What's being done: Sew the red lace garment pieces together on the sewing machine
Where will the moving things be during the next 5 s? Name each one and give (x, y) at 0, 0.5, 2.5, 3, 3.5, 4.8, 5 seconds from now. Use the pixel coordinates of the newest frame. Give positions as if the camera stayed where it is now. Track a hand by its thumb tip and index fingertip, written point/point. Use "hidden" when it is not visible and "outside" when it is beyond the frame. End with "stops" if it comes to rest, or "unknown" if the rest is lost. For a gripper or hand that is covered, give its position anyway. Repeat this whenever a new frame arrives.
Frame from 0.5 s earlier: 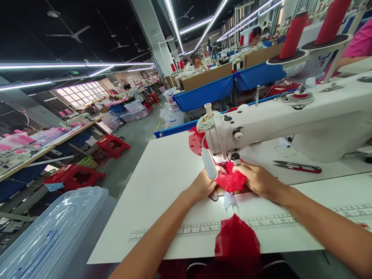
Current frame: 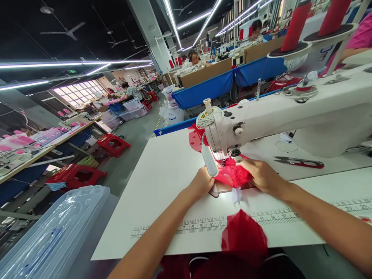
red lace garment piece: (231, 174) (236, 166) (237, 181) (234, 180) (234, 178) (230, 174) (230, 174)
left hand: (215, 175)/(219, 177) (217, 171)/(213, 174) (242, 207)/(230, 176) (243, 205)/(227, 174) (242, 204)/(227, 173) (219, 187)/(224, 186) (220, 181)/(228, 183)
right hand: (246, 171)/(240, 173) (252, 169)/(239, 159) (251, 173)/(241, 177) (255, 173)/(240, 177) (250, 170)/(239, 175) (242, 177)/(233, 173) (242, 177)/(230, 173)

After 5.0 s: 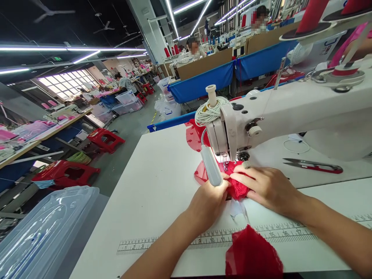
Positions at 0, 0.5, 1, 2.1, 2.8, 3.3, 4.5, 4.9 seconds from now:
red lace garment piece: (234, 180) (231, 173) (233, 175) (235, 179) (234, 176) (231, 173) (230, 171) (229, 171)
left hand: (223, 189)/(232, 192) (223, 187)/(233, 184) (225, 187)/(232, 189) (251, 217)/(239, 193) (254, 226)/(233, 185) (250, 219)/(229, 180) (220, 178)/(225, 185) (224, 180)/(227, 185)
right hand: (248, 184)/(234, 178) (239, 187)/(239, 192) (252, 181)/(239, 183) (255, 179)/(249, 189) (246, 179)/(249, 187) (249, 172)/(244, 179) (246, 176)/(238, 180) (247, 175)/(236, 178)

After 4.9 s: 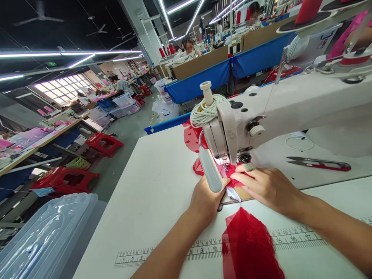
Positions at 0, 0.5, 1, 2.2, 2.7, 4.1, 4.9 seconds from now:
red lace garment piece: (230, 173) (230, 171) (232, 173) (229, 172) (229, 173) (228, 170) (221, 166)
left hand: (225, 183)/(228, 187) (223, 182)/(228, 188) (237, 202)/(231, 188) (240, 201)/(231, 185) (243, 205)/(232, 184) (253, 211)/(230, 176) (250, 207)/(227, 174)
right hand: (249, 177)/(238, 180) (242, 179)/(240, 186) (244, 184)/(237, 186) (239, 188)/(238, 193) (245, 189)/(240, 191) (244, 186)/(237, 186) (245, 179)/(242, 187)

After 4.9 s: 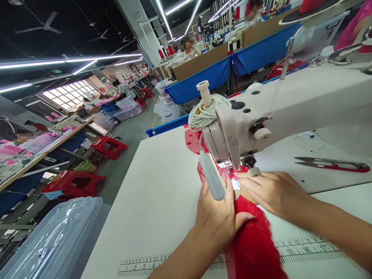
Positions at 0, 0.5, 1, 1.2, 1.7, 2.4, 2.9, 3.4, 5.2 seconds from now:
red lace garment piece: (224, 169) (223, 168) (220, 169) (221, 169) (220, 168) (187, 185) (194, 201) (191, 201) (189, 174)
left hand: (257, 214)/(231, 177) (256, 217)/(229, 180) (251, 213)/(228, 177) (251, 212)/(228, 177) (243, 203)/(228, 177) (203, 206)/(188, 205) (195, 171)/(194, 181) (193, 168)/(187, 181) outside
right hand: (250, 183)/(247, 192) (253, 182)/(253, 193) (253, 181)/(252, 190) (252, 181)/(252, 190) (248, 179)/(249, 185) (254, 189)/(243, 191) (215, 245)/(200, 229) (217, 244)/(199, 232) outside

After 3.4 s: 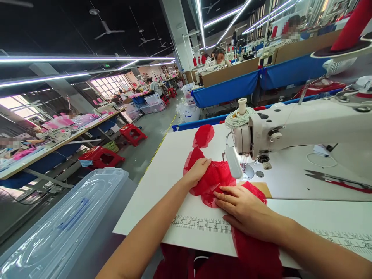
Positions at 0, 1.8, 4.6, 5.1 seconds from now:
red lace garment piece: (210, 180) (223, 149) stops
left hand: (214, 158)/(207, 167) outside/(193, 277) outside (182, 269)/outside
right hand: (225, 214)/(213, 203) outside unknown

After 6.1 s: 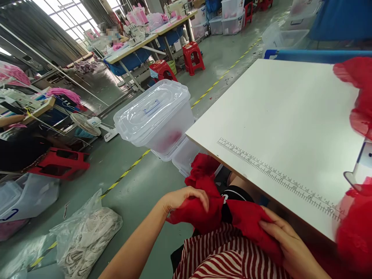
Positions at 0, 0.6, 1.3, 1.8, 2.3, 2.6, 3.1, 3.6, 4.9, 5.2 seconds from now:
red lace garment piece: (356, 225) (356, 225) (356, 225) (357, 221) outside outside outside outside outside outside
red mesh fabric piece: (253, 223) (263, 227) (331, 275) (331, 275) hidden hidden hidden hidden hidden hidden
red mesh fabric piece: (199, 211) (206, 195) (245, 195) hidden hidden hidden hidden hidden hidden hidden
left hand: (201, 213)/(205, 216) (209, 189)/(208, 190) (225, 202)/(233, 196) (364, 199)/(347, 191) outside unknown
right hand: (259, 217)/(248, 206) (279, 225)/(262, 213) unknown

